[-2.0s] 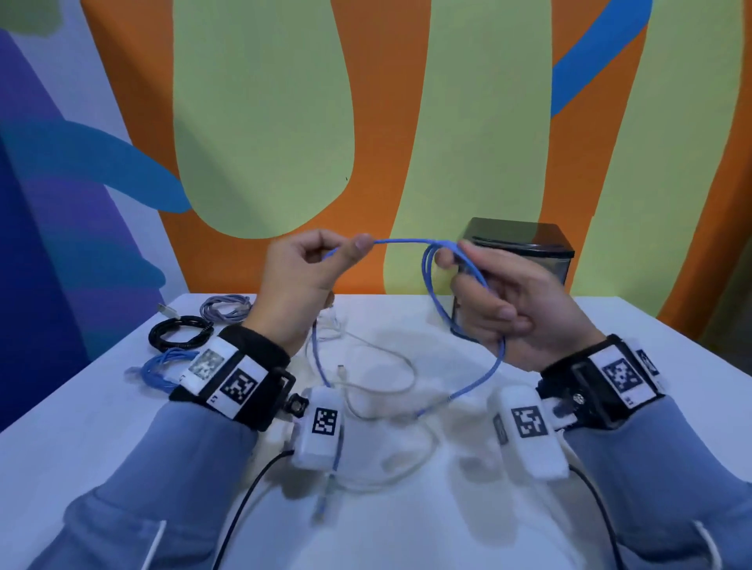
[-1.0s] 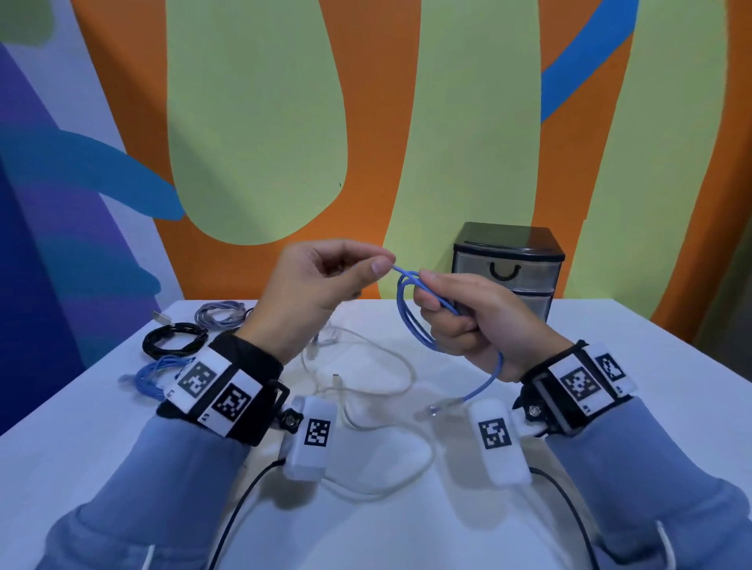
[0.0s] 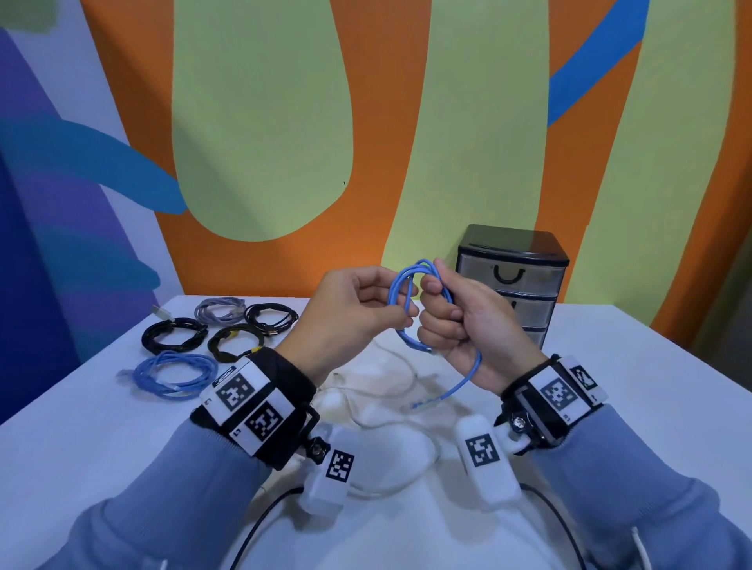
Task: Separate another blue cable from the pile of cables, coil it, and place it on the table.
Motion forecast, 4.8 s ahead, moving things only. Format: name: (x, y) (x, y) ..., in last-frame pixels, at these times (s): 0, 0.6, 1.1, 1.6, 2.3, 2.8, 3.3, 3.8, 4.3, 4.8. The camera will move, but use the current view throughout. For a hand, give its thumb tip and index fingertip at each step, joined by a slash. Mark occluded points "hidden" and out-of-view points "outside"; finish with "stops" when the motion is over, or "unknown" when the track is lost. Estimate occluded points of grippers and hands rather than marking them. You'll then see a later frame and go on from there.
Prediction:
blue ethernet cable: (415, 303) (417, 307) (447, 290) (436, 286) (427, 289) (429, 282) (432, 284) (406, 283) (405, 307) (384, 296)
left hand: (402, 322)/(408, 299) (428, 287)/(417, 255) (373, 264)/(422, 259) (388, 288)/(398, 290) (425, 295)/(430, 300) (426, 311)/(406, 284) (426, 333)/(425, 312) (372, 250)/(397, 281) (403, 253)/(401, 295) (375, 245)/(360, 284)
right hand: (439, 262)/(437, 291) (435, 265)/(423, 295) (480, 253)/(471, 282) (467, 254)/(463, 277) (464, 254)/(448, 284) (466, 251)/(454, 271) (465, 248)/(438, 258) (440, 259)/(427, 285) (421, 264)/(405, 295) (419, 277)/(416, 310)

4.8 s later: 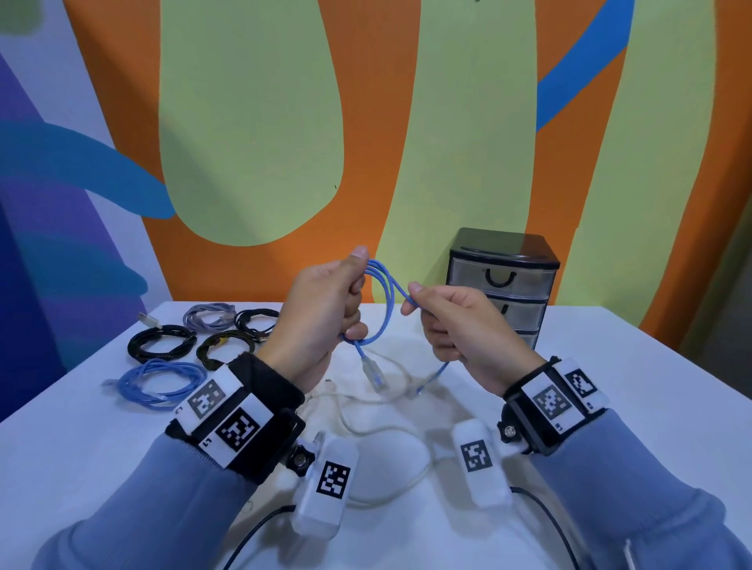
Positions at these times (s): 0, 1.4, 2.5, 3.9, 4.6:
blue ethernet cable: (376, 301) (368, 298) (395, 319) (409, 308) (390, 296)
left hand: (366, 250)/(351, 289) (351, 247)/(339, 284) (387, 270)/(383, 306) (394, 262)/(404, 297) (370, 246)/(387, 281)
right hand: (411, 281)/(408, 314) (423, 285)/(411, 299) (394, 315)/(388, 306) (442, 303)/(422, 303) (436, 291)/(431, 305)

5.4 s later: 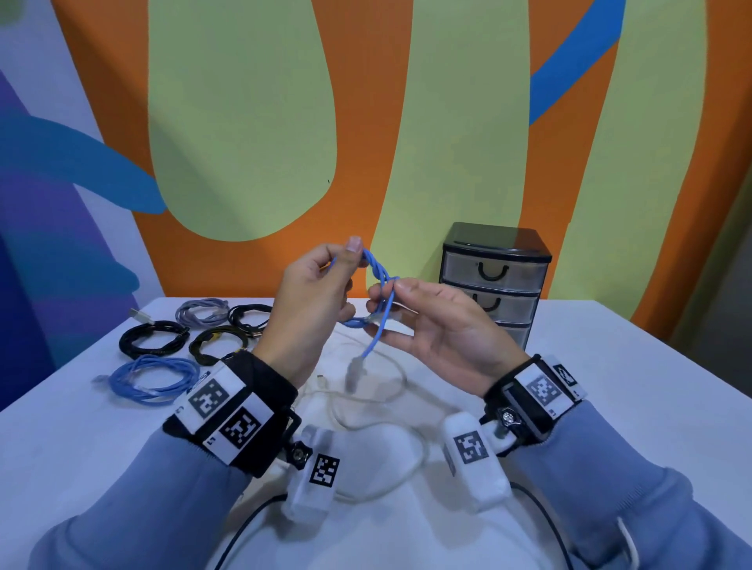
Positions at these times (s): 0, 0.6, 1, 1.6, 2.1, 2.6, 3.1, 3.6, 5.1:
blue ethernet cable: (372, 288) (381, 277) (405, 290) (411, 289) (399, 297) (391, 307) (385, 300) (383, 308) (390, 324)
left hand: (356, 242)/(365, 267) (400, 315)/(394, 268) (386, 342)/(400, 280) (369, 332)/(405, 307) (390, 302)/(394, 316) (394, 298)/(369, 268) (377, 287)/(359, 274) (386, 285)/(355, 252) (394, 299)/(398, 311)
right hand: (395, 292)/(377, 298) (412, 282)/(398, 288) (443, 263)/(442, 275) (411, 300)/(439, 279) (404, 303)/(404, 306) (403, 280)/(399, 302) (407, 284)/(389, 295) (400, 280)/(377, 290) (404, 279)/(380, 291)

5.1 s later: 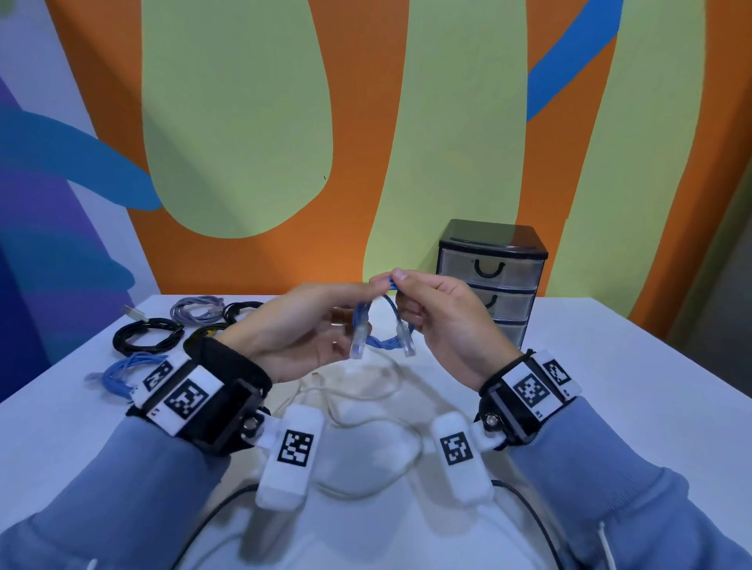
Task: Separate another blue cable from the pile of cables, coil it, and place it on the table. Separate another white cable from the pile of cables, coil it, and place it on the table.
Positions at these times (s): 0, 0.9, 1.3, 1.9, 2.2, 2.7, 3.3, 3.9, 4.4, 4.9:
blue ethernet cable: (384, 321) (405, 320) (383, 319) (390, 330) (382, 318) (348, 281) (256, 352) stops
white USB cable: (367, 418) (367, 418) (367, 418) (367, 418) (367, 418) (367, 418) (369, 385) (390, 326) (389, 283) (456, 337)
left hand: (388, 296)/(392, 308) (385, 299)/(380, 284) (382, 304)/(387, 283) (390, 309)/(386, 298) (377, 300)/(376, 286) (333, 270)/(326, 265) (232, 336)/(220, 335) (392, 241)/(391, 263) (350, 288)/(342, 310) (441, 384)/(429, 396)
right hand: (399, 276)/(375, 287) (397, 285)/(395, 289) (406, 287)/(380, 293) (385, 310)/(384, 309) (385, 307)/(387, 313) (369, 357)/(379, 328) (394, 329)/(405, 344) (428, 253)/(425, 290) (484, 228)/(449, 232) (478, 230)/(445, 223)

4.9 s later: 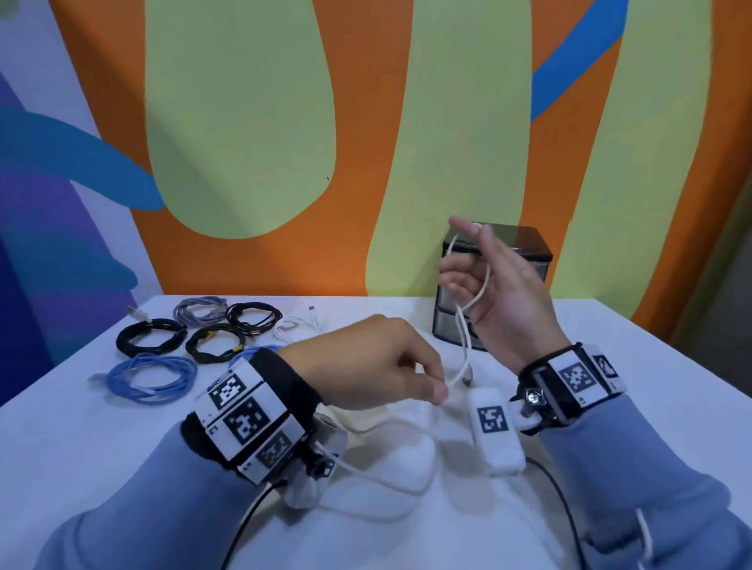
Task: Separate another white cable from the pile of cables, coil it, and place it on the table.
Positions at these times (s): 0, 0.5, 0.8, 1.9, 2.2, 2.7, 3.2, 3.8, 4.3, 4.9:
white USB cable: (463, 341) (406, 318) (406, 305) (420, 299) (453, 290) (406, 313) (402, 311) (409, 315) (400, 310) (409, 307)
left hand: (447, 387)/(434, 399) (382, 269)/(370, 274) (370, 261)/(367, 278) (379, 272)/(374, 287) (434, 361)/(433, 343) (376, 275)/(380, 267) (385, 274)/(397, 262) (420, 335)/(411, 260) (397, 313)/(409, 239) (389, 299)/(392, 281)
right hand: (484, 232)/(451, 225) (413, 286)/(377, 306) (418, 275)/(373, 273) (435, 264)/(388, 267) (459, 245)/(439, 231) (407, 280)/(412, 320) (419, 266)/(438, 306) (410, 267)/(425, 311) (409, 264)/(423, 309) (422, 262)/(433, 302)

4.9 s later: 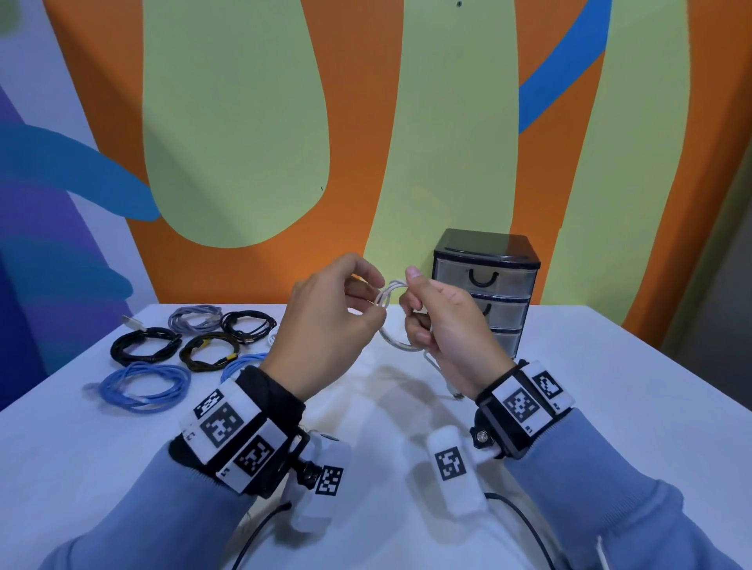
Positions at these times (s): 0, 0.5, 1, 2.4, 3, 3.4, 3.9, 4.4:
white USB cable: (397, 315) (400, 327) (403, 323) (410, 297) (399, 299) (390, 286) (403, 287) (430, 274)
left hand: (380, 307)/(382, 289) (392, 329)/(383, 288) (394, 322)/(384, 283) (387, 301)/(401, 291) (378, 293)/(376, 282) (365, 265)/(361, 241) (403, 310)/(388, 259) (376, 310)/(375, 313)
right hand: (411, 271)/(422, 310) (408, 279)/(418, 316) (408, 272)/(404, 300) (438, 255)/(433, 286) (422, 259)/(416, 300) (420, 257)/(413, 299) (440, 248)/(434, 282) (471, 240)/(460, 258)

